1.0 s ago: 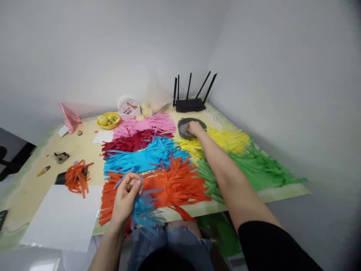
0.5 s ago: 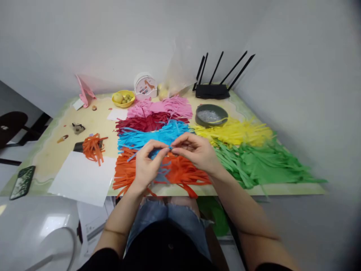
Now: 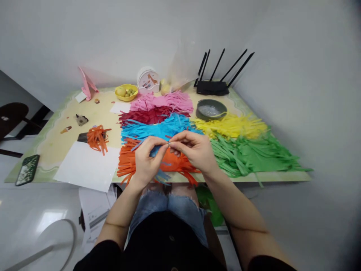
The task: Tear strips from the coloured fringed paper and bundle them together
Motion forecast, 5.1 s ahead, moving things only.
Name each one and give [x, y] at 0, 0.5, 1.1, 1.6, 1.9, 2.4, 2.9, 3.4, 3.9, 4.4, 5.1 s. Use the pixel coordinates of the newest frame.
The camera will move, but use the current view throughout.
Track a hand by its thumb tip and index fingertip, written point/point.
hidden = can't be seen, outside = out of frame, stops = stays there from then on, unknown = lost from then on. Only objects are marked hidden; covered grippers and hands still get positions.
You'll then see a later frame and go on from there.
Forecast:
blue fringed paper bundle: [161, 169] [158, 168] [154, 167] [42, 148] [84, 143] [87, 138] stops
dark red fringed paper piece: [149, 116] [149, 116] [149, 116] [149, 116] [149, 116] [149, 116] [149, 116] [155, 112] [149, 109] [121, 98] [155, 108]
left hand: [168, 146]/[168, 147] [163, 151]/[158, 151] [160, 153]/[157, 153] [73, 137]/[76, 134] [109, 131]/[110, 130] [156, 125]/[154, 121] [159, 123]/[156, 121] [156, 118]/[152, 118] [145, 105]/[146, 104] [108, 80]/[105, 82] [150, 103]/[154, 103]
right hand: [168, 144]/[170, 144] [162, 152]/[164, 150] [165, 142]/[166, 145] [158, 148]/[155, 148] [160, 125]/[158, 126] [168, 122]/[168, 116] [168, 121]/[166, 116] [166, 115]/[165, 110] [149, 122]/[151, 118] [157, 108]/[158, 108] [155, 113]/[153, 95]

